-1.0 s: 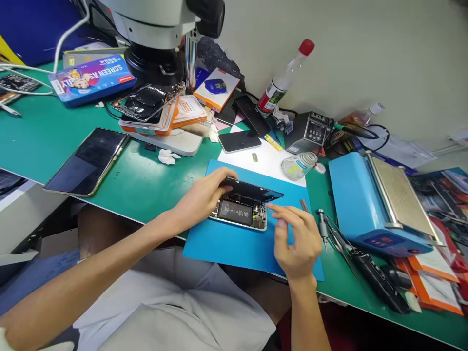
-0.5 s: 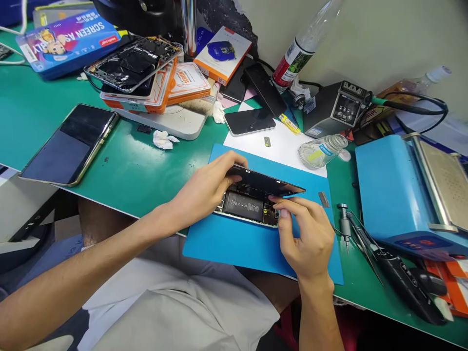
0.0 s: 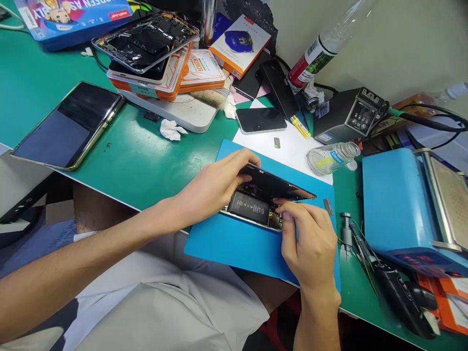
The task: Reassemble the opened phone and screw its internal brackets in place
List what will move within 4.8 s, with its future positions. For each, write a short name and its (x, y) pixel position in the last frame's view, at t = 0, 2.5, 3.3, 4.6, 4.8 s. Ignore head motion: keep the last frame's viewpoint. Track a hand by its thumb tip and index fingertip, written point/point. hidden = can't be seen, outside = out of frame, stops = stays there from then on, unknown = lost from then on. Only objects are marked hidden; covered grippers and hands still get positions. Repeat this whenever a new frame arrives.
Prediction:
opened phone with hinged screen: (260, 203) (252, 196) (264, 207) (272, 208) (270, 209)
small metal bracket: (277, 142) (277, 142) (277, 142) (348, 207) (327, 212)
left hand: (243, 174)/(256, 172) (233, 190)/(251, 180) (245, 182)/(265, 167) (252, 183)/(280, 171) (259, 188)/(277, 171)
right hand: (286, 212)/(278, 209) (286, 222)/(276, 210) (349, 203)/(340, 195) (367, 206)/(359, 194) (345, 212)/(335, 205)

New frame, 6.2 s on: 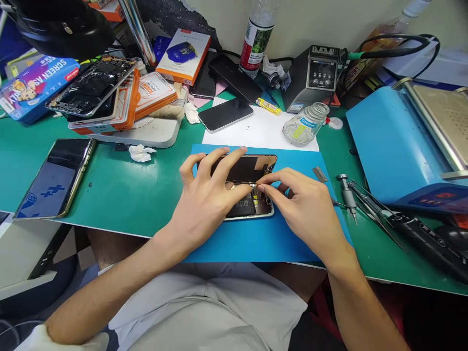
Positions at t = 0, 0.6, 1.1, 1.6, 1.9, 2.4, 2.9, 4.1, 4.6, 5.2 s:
silver-grey precision screwdriver: (348, 197) (348, 197) (348, 197) (348, 197) (348, 197) (348, 197) (344, 186) (274, 119) (344, 116) (289, 196)
left hand: (234, 183)/(246, 187) (251, 209)/(256, 193) (250, 208)/(256, 194) (252, 205)/(255, 194) (253, 207)/(257, 194) (256, 206)/(257, 193) (257, 206)/(257, 193) (257, 205)/(259, 193) (251, 200)/(257, 194) (253, 205)/(255, 193)
right hand: (264, 183)/(259, 184) (261, 184)/(259, 187) (279, 201)/(269, 191) (269, 203)/(258, 186) (279, 202)/(263, 188) (337, 205)/(329, 193) (342, 175)/(348, 185) (272, 106)/(269, 105) (352, 99)/(359, 87) (287, 185)/(304, 168)

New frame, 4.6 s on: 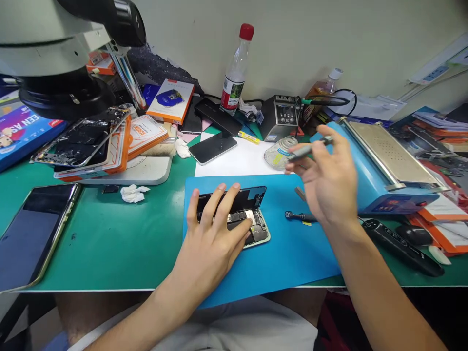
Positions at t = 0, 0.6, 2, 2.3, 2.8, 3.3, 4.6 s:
silver-grey precision screwdriver: (306, 150) (275, 217) stops
right hand: (309, 143)/(311, 132) (274, 211)/(285, 193) stops

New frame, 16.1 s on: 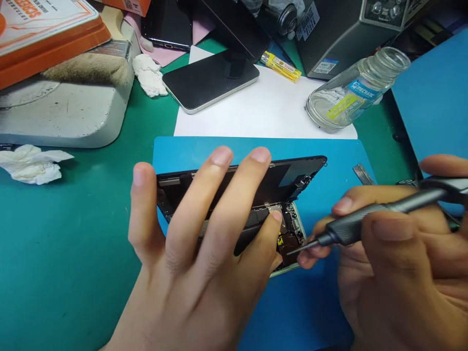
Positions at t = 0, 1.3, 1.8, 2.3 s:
silver-grey precision screwdriver: (377, 218) hidden hidden (387, 219)

